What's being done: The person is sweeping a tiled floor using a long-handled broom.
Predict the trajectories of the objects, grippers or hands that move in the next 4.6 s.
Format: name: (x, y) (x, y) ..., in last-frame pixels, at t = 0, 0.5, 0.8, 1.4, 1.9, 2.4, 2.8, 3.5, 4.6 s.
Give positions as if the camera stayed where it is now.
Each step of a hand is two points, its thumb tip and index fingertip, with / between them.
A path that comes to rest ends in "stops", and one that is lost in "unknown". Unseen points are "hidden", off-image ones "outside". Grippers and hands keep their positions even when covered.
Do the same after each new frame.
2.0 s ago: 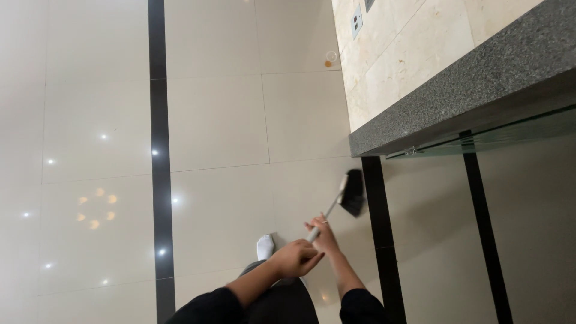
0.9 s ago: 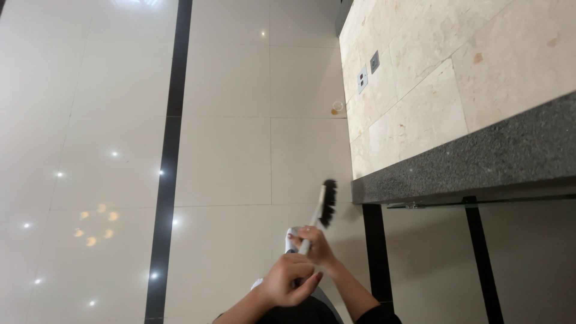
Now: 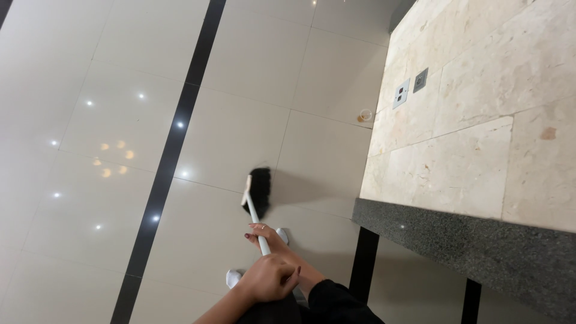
long-handled broom with black bristles: (253, 212) (340, 207) (340, 192) (273, 164) (359, 147) (288, 112) (288, 98) (342, 97) (383, 69)
left hand: (298, 273)/(282, 284) (350, 280)/(323, 279) (342, 260)/(324, 264) (316, 229)/(296, 237) (340, 180)/(321, 185) (290, 155)/(273, 158) (307, 143)/(289, 146) (336, 122)/(320, 125) (386, 76)/(368, 78)
right hand: (247, 235)/(256, 240) (310, 224)/(325, 233) (313, 215)/(323, 223) (263, 191)/(272, 197) (319, 166)/(331, 177) (264, 138)/(267, 146) (265, 128)/(277, 143) (308, 122)/(319, 133) (348, 88)/(354, 101)

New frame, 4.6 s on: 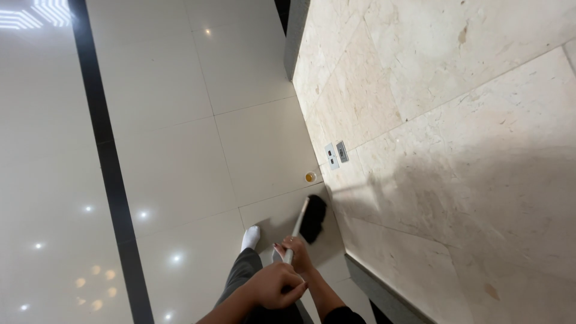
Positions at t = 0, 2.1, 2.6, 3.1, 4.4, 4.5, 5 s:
long-handled broom with black bristles: (298, 227) hidden (345, 252) (327, 202) (256, 171) (270, 169) (239, 167)
clear plastic cup with yellow residue: (311, 177) (256, 197) (317, 245) (325, 269) (247, 259) (256, 245) (225, 231)
left hand: (303, 289)/(287, 297) (256, 206)/(255, 183) (313, 254)/(319, 219) (316, 277)/(333, 245) (251, 255)/(258, 242) (255, 257)/(267, 238) (222, 247)/(235, 218)

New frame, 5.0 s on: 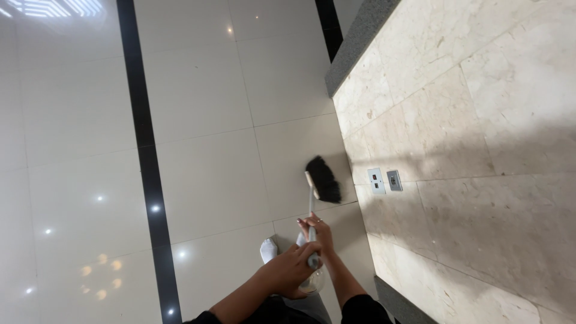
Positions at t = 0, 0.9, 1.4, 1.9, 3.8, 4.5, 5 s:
long-handled broom with black bristles: (312, 207) (307, 152) (342, 139) (343, 156) (273, 122) (278, 232) (281, 306)
clear plastic cup with yellow residue: (311, 281) (344, 237) (366, 187) (368, 189) hidden outside outside
left hand: (305, 296)/(317, 266) (342, 229)/(347, 209) (355, 191)/(371, 176) (369, 187)/(377, 179) unknown
right hand: (300, 220)/(305, 226) (294, 174)/(307, 182) (348, 164)/(347, 155) (354, 168)/(351, 173) (268, 128)/(271, 130) unknown

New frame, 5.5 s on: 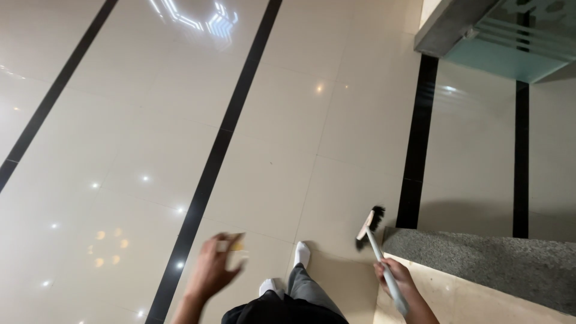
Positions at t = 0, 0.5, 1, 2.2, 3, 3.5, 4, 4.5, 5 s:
long-handled broom with black bristles: (374, 245) outside outside outside outside outside outside outside outside
clear plastic cup with yellow residue: (235, 254) outside outside outside outside outside outside outside outside
left hand: (242, 251)/(234, 226) outside outside outside outside outside outside outside outside
right hand: (383, 257)/(381, 260) outside/(296, 315) outside outside outside outside outside outside outside

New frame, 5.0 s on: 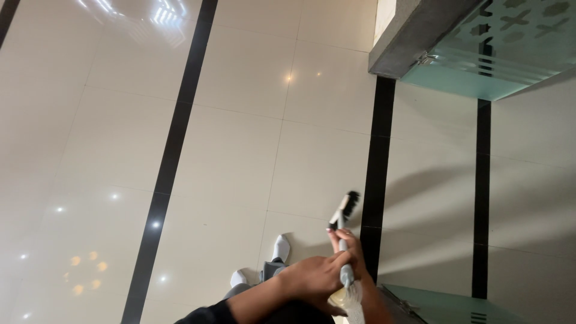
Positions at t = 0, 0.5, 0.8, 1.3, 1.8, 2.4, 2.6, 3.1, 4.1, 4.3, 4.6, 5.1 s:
long-handled broom with black bristles: (341, 229) (310, 199) (261, 178) (312, 162) (315, 152) (262, 87) (305, 87) (373, 125) (350, 91) (393, 100) (378, 104) (308, 76)
clear plastic cup with yellow residue: (347, 299) (308, 257) (280, 237) (309, 221) (291, 184) (267, 138) (298, 138) (369, 156) (378, 105) (383, 94) (357, 85) (357, 83)
left hand: (338, 293)/(347, 273) (314, 274)/(312, 244) (287, 251)/(288, 219) (304, 232)/(320, 203) (289, 197)/(303, 177) (262, 153)/(283, 123) (293, 153)/(313, 123) (359, 162)/(376, 153) (375, 110)/(385, 95) (381, 97)/(393, 82) (356, 89)/(367, 72) (353, 97)/(367, 69)
right hand: (334, 233)/(332, 235) (299, 209)/(300, 205) (256, 190)/(258, 191) (296, 184)/(302, 180) (294, 163)/(305, 173) (249, 119)/(250, 110) (290, 123)/(293, 110) (384, 142)/(373, 142) (367, 106)/(367, 110) (402, 116)/(396, 121) (379, 119)/(379, 123) (322, 89)/(323, 92)

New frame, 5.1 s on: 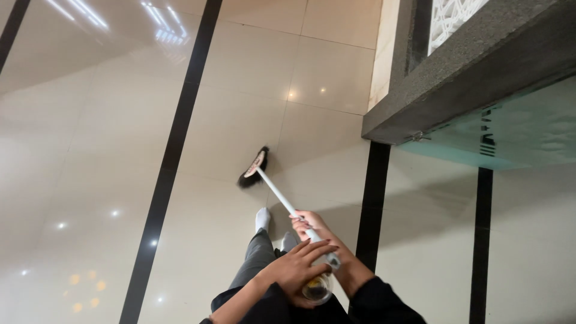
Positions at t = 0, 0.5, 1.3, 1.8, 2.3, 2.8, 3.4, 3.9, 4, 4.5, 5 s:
long-handled broom with black bristles: (283, 200) (376, 198) (287, 149) (299, 122) (330, 100) (284, 65) (311, 8) (346, 47) (337, 45) outside outside
clear plastic cup with yellow residue: (317, 287) (337, 255) (254, 190) (267, 165) (321, 123) (295, 78) (333, 12) (352, 60) (342, 60) outside outside
left hand: (312, 306)/(329, 271) (327, 260)/(359, 244) (261, 183)/(268, 178) (276, 153)/(285, 148) (315, 133)/(333, 110) (299, 71)/(308, 66) (323, 23)/outside (344, 69)/(363, 50) (336, 67)/(353, 51) outside outside
right hand: (297, 215)/(297, 220) (371, 207)/(369, 213) (285, 163)/(284, 167) (302, 135)/(303, 143) (340, 126)/(341, 129) (288, 97)/(290, 100) (316, 46)/(319, 50) (350, 77)/(351, 80) (339, 75)/(341, 78) (296, 21)/(298, 24) (353, 3)/(353, 6)

